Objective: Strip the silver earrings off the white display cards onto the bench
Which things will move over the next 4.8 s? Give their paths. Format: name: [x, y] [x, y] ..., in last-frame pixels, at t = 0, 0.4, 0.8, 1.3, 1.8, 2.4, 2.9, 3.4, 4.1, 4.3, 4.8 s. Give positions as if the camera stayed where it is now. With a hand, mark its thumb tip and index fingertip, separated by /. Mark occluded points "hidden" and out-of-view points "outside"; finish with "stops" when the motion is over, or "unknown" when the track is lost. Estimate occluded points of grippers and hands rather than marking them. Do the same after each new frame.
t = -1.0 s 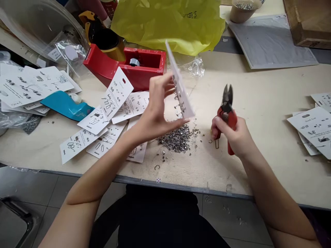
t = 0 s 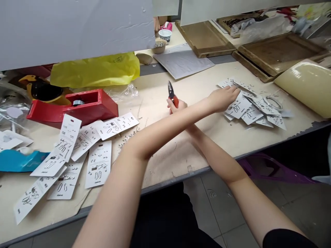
red-handled cutters: [173, 97] [165, 102] [167, 99] [170, 101] [155, 117] [155, 128] [154, 132] [153, 134] [149, 134] [148, 135] [148, 131]
white earring card: [236, 105] [228, 107] [233, 110] [154, 116] [139, 122] [115, 121] [126, 118] [130, 119] [131, 116] stops
left hand: [225, 96]/[236, 95] [217, 104]/[221, 98] [215, 107]/[224, 101] [132, 105]/[133, 111] [128, 138]/[125, 111] [116, 143]/[122, 112] [125, 149]/[128, 118] [127, 146]/[130, 119] [129, 146]/[129, 117] [128, 146]/[129, 116] [131, 146]/[130, 116]
right hand: [167, 98]/[169, 107] [159, 106]/[168, 115] [161, 104]/[164, 113] [161, 101]/[157, 114] [148, 130]/[148, 132] [152, 131]/[159, 132] [154, 135]/[157, 135] [154, 137]/[160, 138] [145, 140]/[156, 145] [143, 141]/[156, 146] [141, 137]/[158, 144]

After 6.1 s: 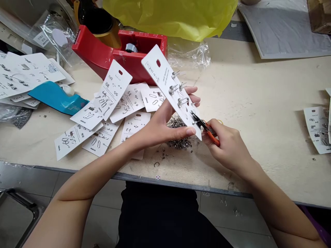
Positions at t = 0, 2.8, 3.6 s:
red-handled cutters: [206, 129] [211, 132] [213, 127]
right hand: [203, 134]/[210, 137] [203, 138]/[219, 148] [205, 133]/[221, 146]

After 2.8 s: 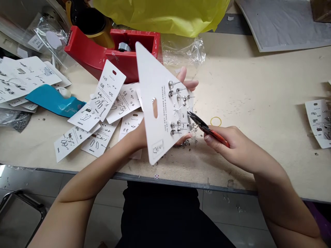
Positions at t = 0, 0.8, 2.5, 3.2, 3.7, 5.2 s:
red-handled cutters: [208, 130] [209, 125] [293, 70] [237, 110] [235, 107] [207, 128]
white earring card: hidden [169, 87] [157, 92] stops
white earring card: hidden hidden hidden [186, 128] [189, 120] [156, 130]
right hand: [199, 136]/[217, 146] [201, 131]/[219, 143] [277, 70]/[259, 91] [215, 139]/[209, 125] [210, 134]/[202, 111] [201, 134]/[210, 139]

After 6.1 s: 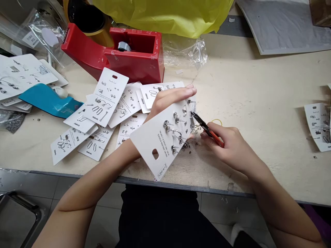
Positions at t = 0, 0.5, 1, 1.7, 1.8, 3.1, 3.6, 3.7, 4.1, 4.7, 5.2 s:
red-handled cutters: [208, 130] [208, 130] [208, 131] [209, 128] [209, 128] [206, 131] [204, 131] [204, 131] [238, 115] [295, 88] outside
white earring card: [165, 136] [165, 134] [163, 135] [163, 131] [162, 132] [170, 137] [170, 133] [170, 133] [185, 94] [160, 91] [160, 91]
white earring card: [319, 127] [319, 127] [319, 127] [319, 127] [319, 127] [319, 127] [319, 127] [319, 127] [319, 127] [319, 127] [312, 112]
left hand: [194, 140]/[190, 90] [195, 142]/[193, 92] [191, 140]/[194, 87] [190, 138]/[195, 86] [190, 138]/[195, 86] [199, 137]/[203, 96] [199, 134]/[207, 96] [198, 135]/[206, 95] [182, 122]/[183, 66] [205, 123]/[212, 109] unknown

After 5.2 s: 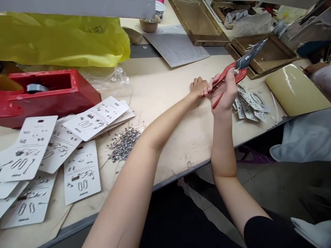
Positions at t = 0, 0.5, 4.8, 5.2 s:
red-handled cutters: [237, 70] [238, 71] [198, 100] [198, 100]
white earring card: [211, 97] [207, 89] [179, 86] [179, 86]
black smartphone: hidden hidden [205, 113] [222, 120]
right hand: [236, 59]/[215, 81] [235, 64]/[219, 83] [216, 109]/[212, 101] [211, 128]/[225, 111]

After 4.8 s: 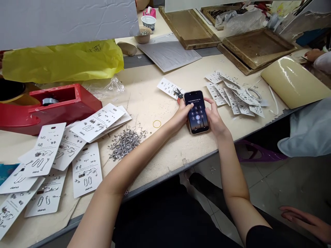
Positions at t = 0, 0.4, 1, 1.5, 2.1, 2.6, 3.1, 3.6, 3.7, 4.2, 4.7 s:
red-handled cutters: [180, 96] [180, 96] [180, 96] [180, 96] [181, 99] [167, 70] [106, 121] [105, 118] [103, 119] [80, 132] [74, 137]
white earring card: [170, 88] [170, 88] [170, 88] [170, 88] [149, 93] [119, 101] [89, 139] [97, 143] [94, 144] [19, 153] [52, 156]
black smartphone: [197, 112] [215, 118] [222, 126] [222, 126] [222, 126] hidden hidden hidden hidden hidden hidden
left hand: [195, 103]/[193, 95] [206, 105]/[211, 110] [184, 107]/[189, 105] [165, 103]/[170, 99] unknown
right hand: [205, 107]/[203, 100] [205, 126]/[218, 108] [239, 141]/[242, 131] [196, 135]/[209, 119] [184, 108]/[190, 99] [168, 89]/[166, 79] [118, 135]/[116, 126] [117, 136]/[114, 124] [118, 138]/[113, 126] [119, 140]/[129, 146] [115, 146]/[133, 154]

